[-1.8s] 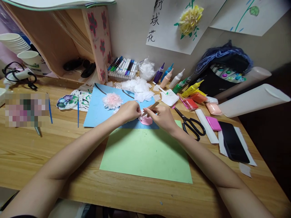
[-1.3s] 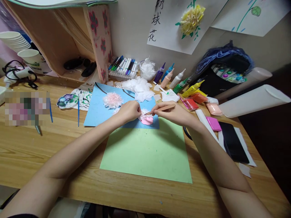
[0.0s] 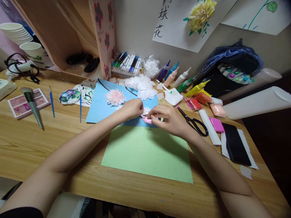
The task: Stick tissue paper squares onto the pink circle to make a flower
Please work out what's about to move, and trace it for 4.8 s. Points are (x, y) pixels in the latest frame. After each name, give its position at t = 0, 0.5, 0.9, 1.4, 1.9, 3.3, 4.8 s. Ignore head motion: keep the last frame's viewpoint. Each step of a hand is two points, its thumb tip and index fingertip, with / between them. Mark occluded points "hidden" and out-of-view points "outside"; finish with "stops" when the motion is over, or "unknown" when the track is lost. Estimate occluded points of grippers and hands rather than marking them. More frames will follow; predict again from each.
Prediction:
wooden craft stick tool: (156, 119) (156, 118) (156, 110) (162, 105) (170, 102) (174, 122) (157, 103)
white tissue paper square: hidden hidden hidden hidden (138, 91) (147, 117) (146, 113)
left hand: (141, 111)/(142, 112) (141, 112)/(142, 112) (142, 112)/(142, 113) (141, 112)/(142, 114) (138, 91)/(137, 92) (140, 117)/(143, 116) (137, 107)/(139, 106)
right hand: (151, 118)/(149, 121) (150, 117)/(147, 120) (150, 109)/(148, 115) (155, 101)/(150, 112) (173, 95)/(167, 102) (176, 116)/(160, 124) (150, 99)/(148, 111)

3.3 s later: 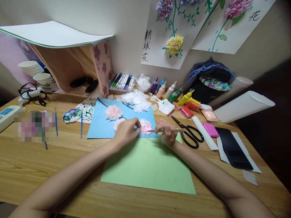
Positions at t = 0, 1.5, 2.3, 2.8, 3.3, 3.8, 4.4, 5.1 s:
wooden craft stick tool: (166, 131) (150, 115) (152, 115) (173, 122) (169, 125) (160, 134) (164, 131) (164, 127)
white tissue paper square: hidden hidden hidden (134, 99) (137, 105) (142, 109) (143, 141) (146, 135)
left hand: (137, 128)/(139, 128) (133, 120)/(136, 118) (133, 119)/(136, 118) (136, 108)/(135, 105) (135, 106)/(134, 105) (140, 110)/(139, 114) (140, 139)/(141, 144) (144, 132)/(144, 134)
right hand: (166, 125)/(154, 134) (144, 112)/(144, 123) (149, 110)/(146, 121) (173, 115)/(168, 124) (168, 116)/(164, 127) (161, 125)/(154, 137) (164, 124)/(157, 135) (163, 124)/(156, 128)

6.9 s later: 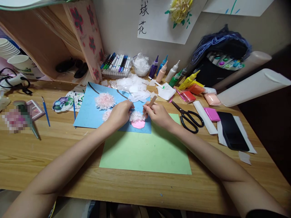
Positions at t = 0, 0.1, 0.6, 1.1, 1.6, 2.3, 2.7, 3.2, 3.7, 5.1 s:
wooden craft stick tool: (151, 104) (147, 103) (169, 103) (147, 101) (164, 115) (165, 127) (160, 127) (150, 114) (156, 109) (162, 99)
white tissue paper square: hidden hidden hidden (139, 96) (148, 125) (144, 122) (142, 121) (142, 118) (141, 117) hidden
left hand: (128, 111)/(133, 110) (128, 111)/(134, 110) (127, 111)/(133, 110) (127, 111)/(133, 111) (150, 121)/(145, 122) (140, 122)/(138, 125) (141, 120)/(137, 124) (128, 107)/(132, 106) (124, 111)/(131, 108) (124, 112)/(131, 110)
right hand: (144, 106)/(144, 114) (141, 104)/(142, 112) (163, 100)/(154, 104) (143, 102)/(143, 103) (154, 121)/(159, 119) (163, 121)/(157, 132) (156, 123)/(152, 130) (146, 104)/(150, 120) (148, 100)/(151, 116) (154, 88)/(154, 106)

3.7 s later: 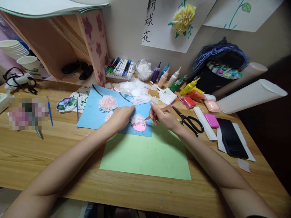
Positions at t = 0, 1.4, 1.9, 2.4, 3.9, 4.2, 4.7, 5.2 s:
wooden craft stick tool: (158, 113) (164, 103) (170, 108) (176, 116) (156, 111) (157, 112) (162, 119) (154, 104)
white tissue paper square: hidden hidden (136, 87) (153, 115) (144, 121) (144, 120) (144, 121) hidden
left hand: (126, 114)/(133, 110) (126, 114)/(132, 112) (137, 98)/(137, 96) (152, 112)/(149, 116) (131, 109)/(135, 105) stops
right hand: (150, 104)/(152, 120) (156, 93)/(156, 110) (169, 98)/(162, 110) (181, 106)/(170, 118) (148, 104)/(153, 118) (148, 105)/(154, 119) (156, 112)/(158, 126) (146, 104)/(149, 103)

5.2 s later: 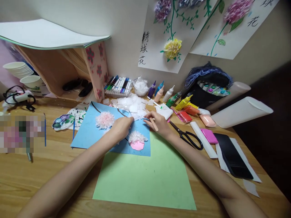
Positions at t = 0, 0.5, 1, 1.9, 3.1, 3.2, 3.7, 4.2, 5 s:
wooden craft stick tool: (152, 121) (142, 121) (166, 131) (166, 148) (164, 135) (172, 129) (140, 119) (158, 123) (157, 143)
white tissue paper square: (142, 114) (135, 116) (149, 135) (147, 143) (146, 141) (146, 141) hidden hidden hidden
white tissue paper square: hidden hidden hidden hidden hidden hidden (134, 115) (143, 123) (139, 147)
left hand: (128, 126)/(132, 123) (129, 126)/(133, 113) (149, 133)/(149, 135) (131, 126)/(133, 121) (131, 127)/(133, 123) (130, 127)/(133, 123) (130, 128)/(131, 122) (143, 124)/(142, 124) (136, 145)/(136, 147)
right hand: (145, 121)/(147, 120) (140, 120)/(139, 123) (155, 131)/(160, 130) (161, 142)/(157, 152) (161, 123)/(160, 138) (161, 121)/(160, 131) (138, 117)/(137, 120) (146, 123)/(150, 121) (152, 139)/(149, 142)

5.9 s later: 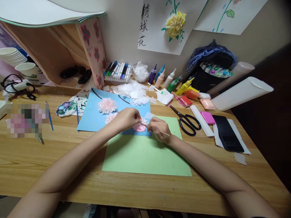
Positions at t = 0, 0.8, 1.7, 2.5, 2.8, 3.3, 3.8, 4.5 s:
wooden craft stick tool: (156, 130) (144, 110) (156, 116) (159, 121) (166, 135) (159, 136) (160, 138) (158, 137)
white tissue paper square: (149, 116) hidden (148, 113) (146, 126) (143, 126) (141, 126) (142, 127) (140, 125)
left hand: (139, 119)/(139, 121) (129, 115)/(133, 112) (129, 115)/(132, 112) (144, 123)/(142, 127) (142, 123)/(137, 130) (142, 125)/(138, 126) (142, 127)/(139, 129) (141, 118)/(136, 120)
right hand: (153, 126)/(148, 135) (137, 105)/(142, 117) (151, 117)/(153, 117) (152, 120)/(154, 122) (168, 130)/(163, 140) (153, 132)/(154, 139) (156, 135)/(154, 141) (153, 133)/(152, 139)

